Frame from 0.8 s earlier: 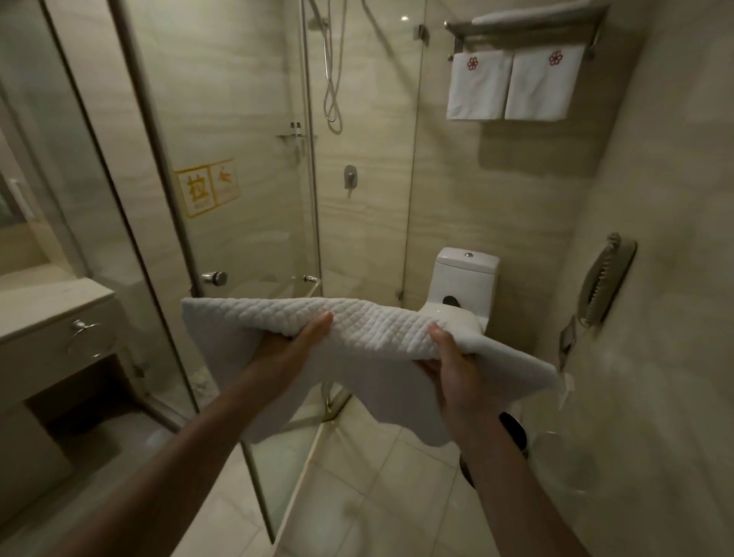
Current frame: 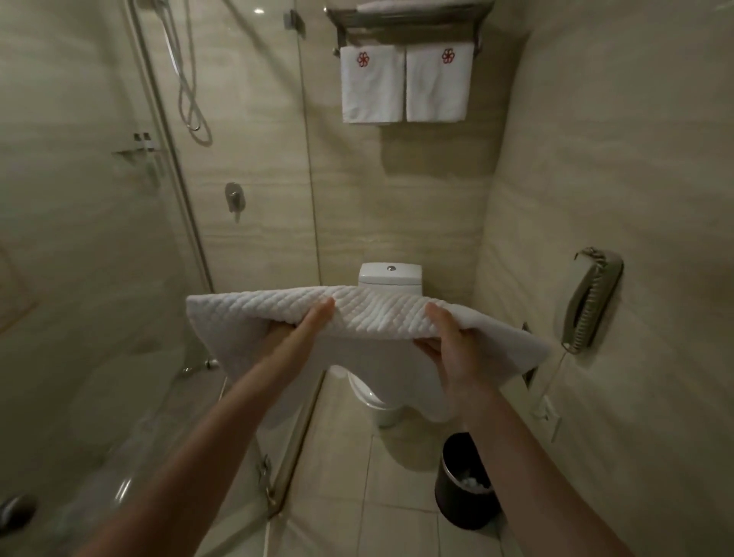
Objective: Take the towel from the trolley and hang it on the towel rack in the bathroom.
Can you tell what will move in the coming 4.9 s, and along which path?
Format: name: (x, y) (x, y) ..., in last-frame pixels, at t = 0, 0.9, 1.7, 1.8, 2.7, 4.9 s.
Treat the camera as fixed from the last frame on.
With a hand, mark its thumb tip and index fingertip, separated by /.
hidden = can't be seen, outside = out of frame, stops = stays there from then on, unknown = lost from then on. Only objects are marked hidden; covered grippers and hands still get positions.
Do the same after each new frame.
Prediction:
white quilted towel: (369, 327) (405, 199) (384, 161) (384, 156) (412, 88) hidden
left hand: (330, 293)/(324, 297) (389, 180)/(385, 182) (371, 144)/(370, 149) (370, 140)/(370, 145) (406, 80)/(405, 76) unknown
right hand: (423, 304)/(414, 306) (438, 191)/(436, 190) (405, 155)/(407, 155) (403, 150)/(406, 151) (425, 84)/(419, 90) unknown

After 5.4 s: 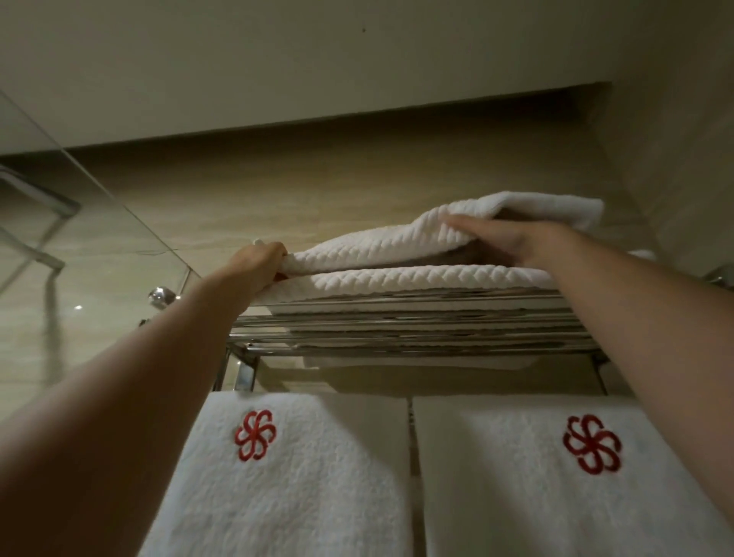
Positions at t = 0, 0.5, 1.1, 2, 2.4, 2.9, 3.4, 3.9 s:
white quilted towel: (424, 235) (441, 256) (417, 257) (442, 253) (446, 255) (462, 251) (475, 247) (463, 250)
left hand: (282, 253)/(284, 269) (358, 239)/(352, 258) (413, 260)/(369, 279) (399, 253)/(361, 271) (390, 261)/(361, 268) (417, 294)/(372, 238) (411, 274)/(371, 258) (422, 308)/(391, 252)
right hand: (428, 223)/(460, 246) (539, 190)/(537, 234) (514, 237)/(526, 238) (607, 217)/(596, 213) (643, 224)/(635, 250) (598, 287)/(634, 260) (592, 261)/(607, 247) (641, 313)/(632, 265)

